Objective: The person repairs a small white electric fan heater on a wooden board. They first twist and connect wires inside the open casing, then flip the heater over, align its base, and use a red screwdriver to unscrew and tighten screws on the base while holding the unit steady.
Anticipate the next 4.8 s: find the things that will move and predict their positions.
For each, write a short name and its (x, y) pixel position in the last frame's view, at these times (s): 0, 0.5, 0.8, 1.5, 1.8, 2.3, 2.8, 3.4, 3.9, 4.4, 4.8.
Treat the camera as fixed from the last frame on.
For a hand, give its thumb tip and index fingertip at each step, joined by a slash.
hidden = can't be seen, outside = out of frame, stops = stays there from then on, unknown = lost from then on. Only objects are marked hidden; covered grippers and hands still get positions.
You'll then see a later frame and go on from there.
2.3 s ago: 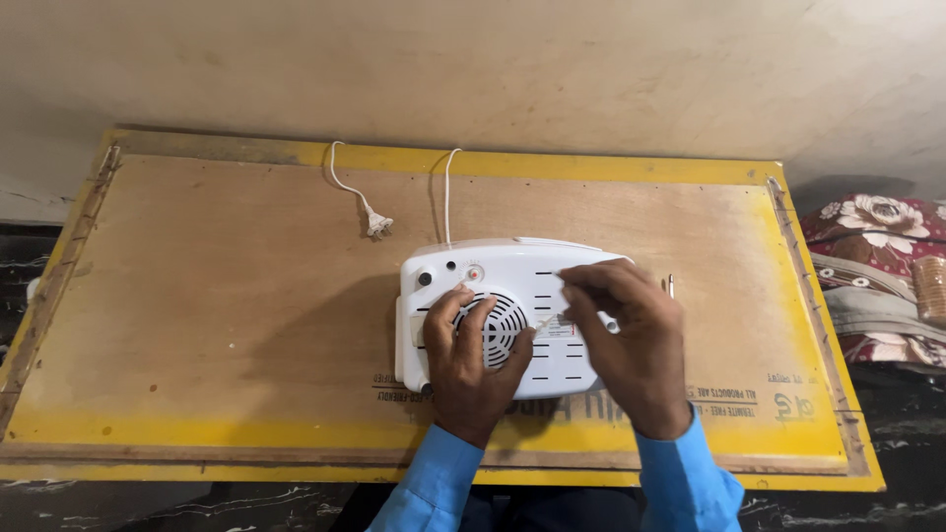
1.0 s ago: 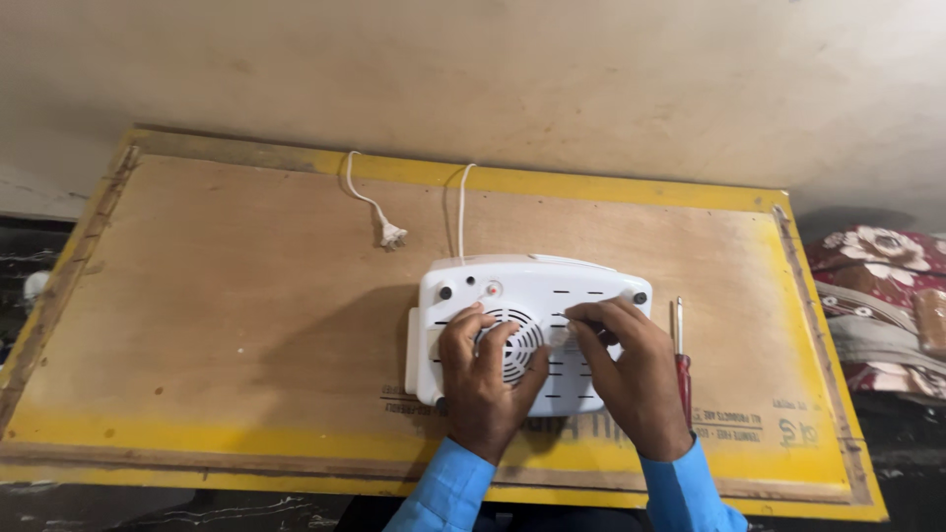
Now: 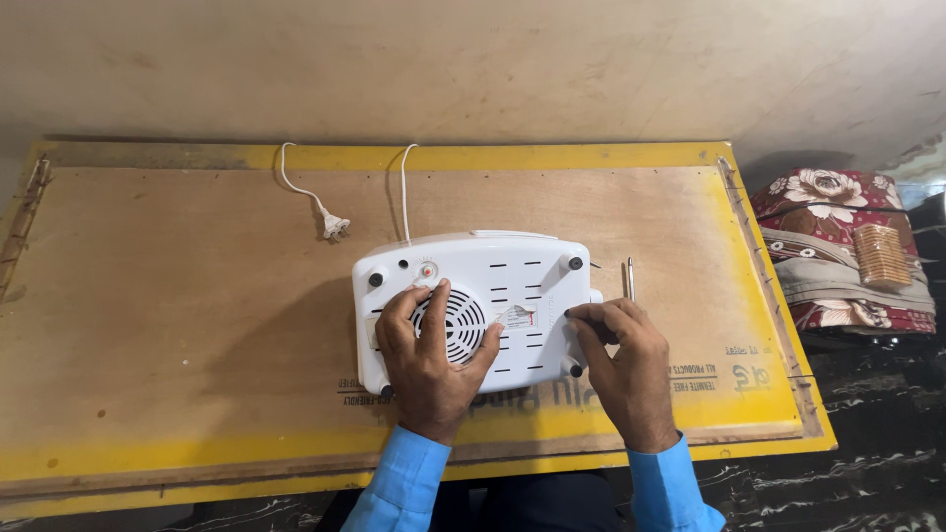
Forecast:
red-handled screwdriver: (630, 281) (630, 281) (630, 281) (630, 281) (636, 319) (651, 319) (690, 348) hidden hidden (609, 321) (607, 324)
right hand: (577, 326)/(576, 311) (569, 330)/(578, 320) (570, 336)/(574, 325) (621, 342)/(636, 330) (606, 369)/(649, 341) (667, 364)/(664, 340) (750, 386)/(769, 362) (671, 375)/(677, 336) (621, 356)/(644, 324) (618, 357)/(650, 350) (636, 374)/(672, 359)

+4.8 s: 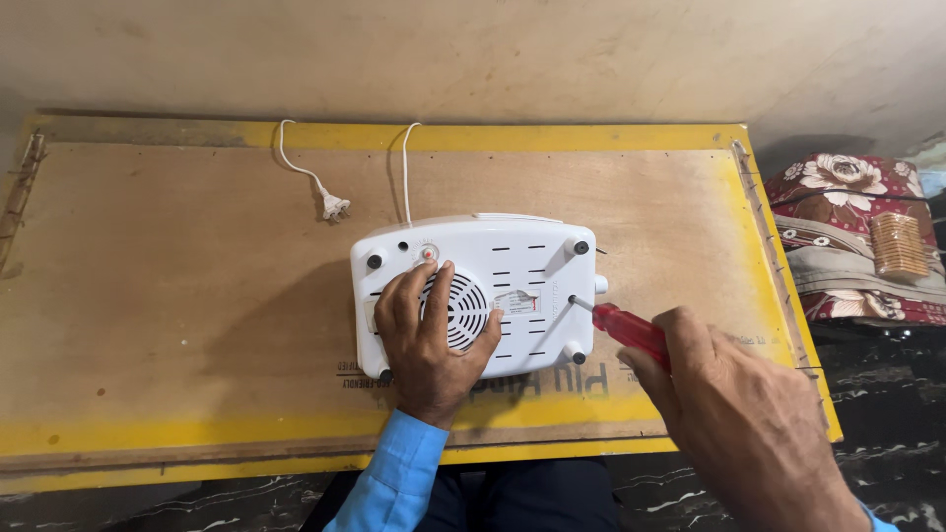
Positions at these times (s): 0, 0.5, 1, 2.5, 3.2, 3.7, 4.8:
right hand: (640, 363)/(677, 349) (628, 350)/(660, 334) (637, 354)/(680, 338) (629, 357)/(657, 336) (639, 358)/(670, 337) (645, 360)/(680, 345) (630, 367)/(660, 343)

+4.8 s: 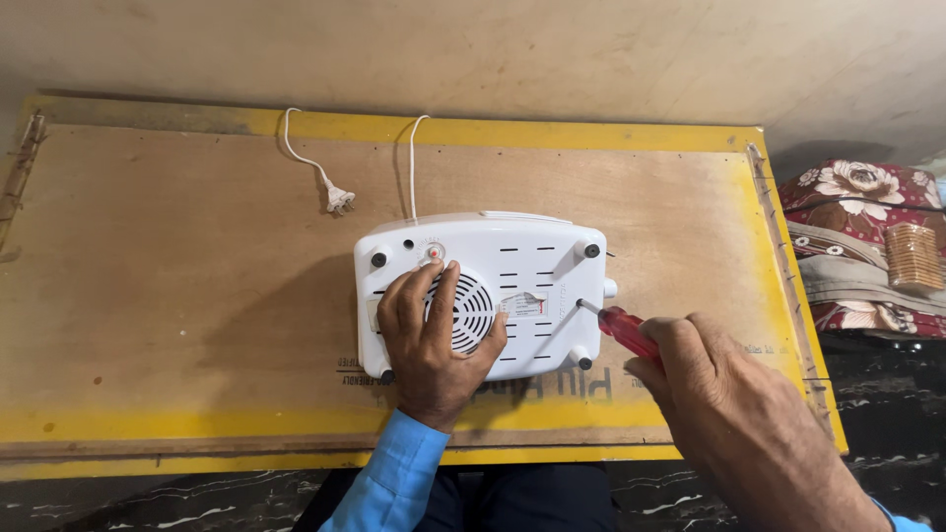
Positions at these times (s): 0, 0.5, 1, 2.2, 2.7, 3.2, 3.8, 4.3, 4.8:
left hand: (495, 312)/(454, 266) (493, 313)/(453, 265) (495, 314)/(453, 265) (498, 315)/(456, 266) (497, 314)/(455, 266) (498, 313)/(456, 267) (502, 312)/(460, 266) (500, 311)/(461, 264) (511, 311)/(470, 251)
right hand: (635, 373)/(666, 350) (652, 379)/(696, 363) (649, 387)/(650, 344) (653, 389)/(652, 345) (656, 385)/(676, 356) (643, 379)/(652, 347) (646, 358)/(676, 343) (660, 396)/(667, 351) (705, 392)/(662, 326)

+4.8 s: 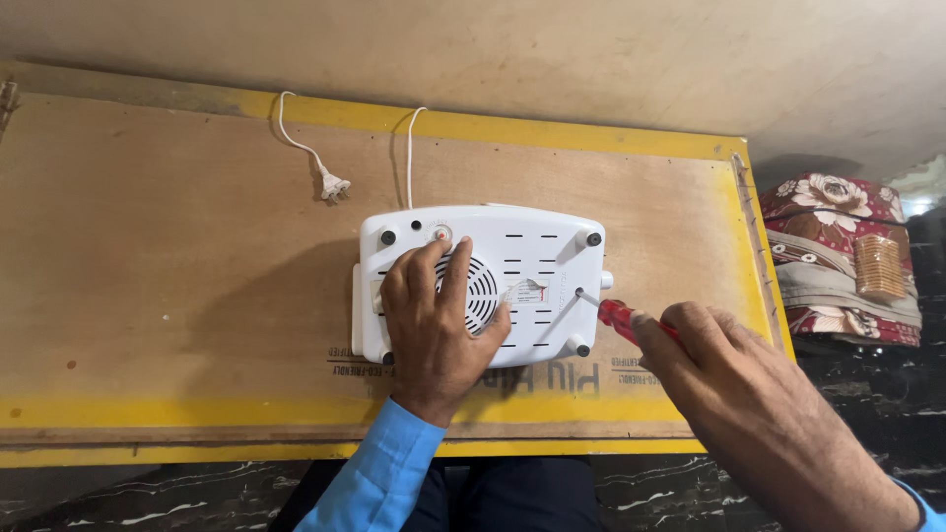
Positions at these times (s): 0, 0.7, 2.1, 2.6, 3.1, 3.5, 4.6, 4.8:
left hand: (504, 306)/(466, 244) (576, 234)/(552, 233) (580, 228)/(557, 225) (579, 220)/(551, 219) (584, 224)/(556, 222) stops
right hand: (688, 388)/(650, 324) (638, 385)/(624, 322) (615, 334)/(625, 319) (611, 362)/(636, 290) (620, 367)/(631, 330) (613, 369)/(632, 316) (634, 369)/(681, 347) (643, 394)/(630, 339)

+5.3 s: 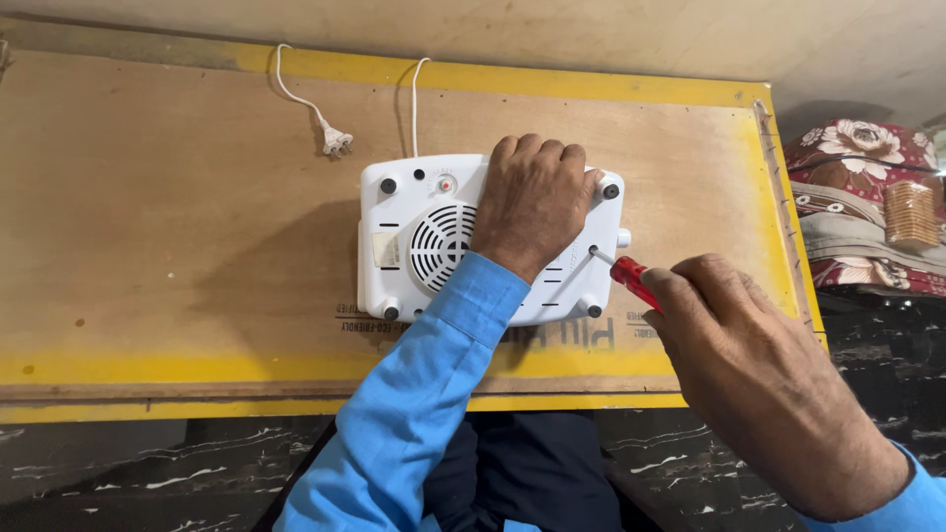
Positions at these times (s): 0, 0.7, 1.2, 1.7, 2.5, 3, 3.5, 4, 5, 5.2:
red-handled screwdriver: (631, 275) (751, 299) (677, 300) (637, 293) (636, 290) (653, 287) (703, 304) (701, 328) (639, 288) (629, 279)
left hand: (600, 176)/(571, 174) (600, 175)/(570, 176) (595, 174)/(566, 177) (594, 177)/(564, 178) (594, 177)/(564, 178) (599, 215)/(573, 177) (606, 213)/(577, 176) (610, 209)/(579, 182) stops
right hand: (657, 331)/(655, 281) (803, 335)/(820, 307) (702, 323)/(709, 302) (652, 324)/(664, 297) (628, 303)/(642, 272) (653, 311)/(668, 288) (717, 339)/(739, 313) (739, 362)/(792, 341) (649, 325)/(672, 286) (638, 319)/(655, 282)

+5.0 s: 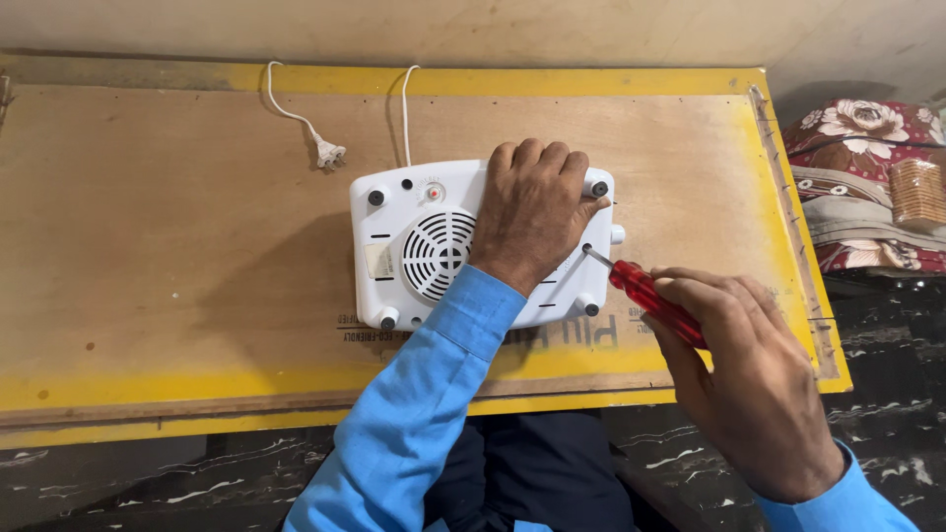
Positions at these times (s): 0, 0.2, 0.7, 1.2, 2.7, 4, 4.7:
red-handled screwdriver: (637, 284) (626, 275) (626, 269) (620, 268) (626, 268) (616, 270) (618, 272)
right hand: (649, 321)/(669, 281) (638, 315)/(653, 277) (647, 312)/(662, 273) (643, 319)/(649, 282) (640, 317)/(661, 245) (643, 323)/(631, 276) (636, 344)/(617, 277)

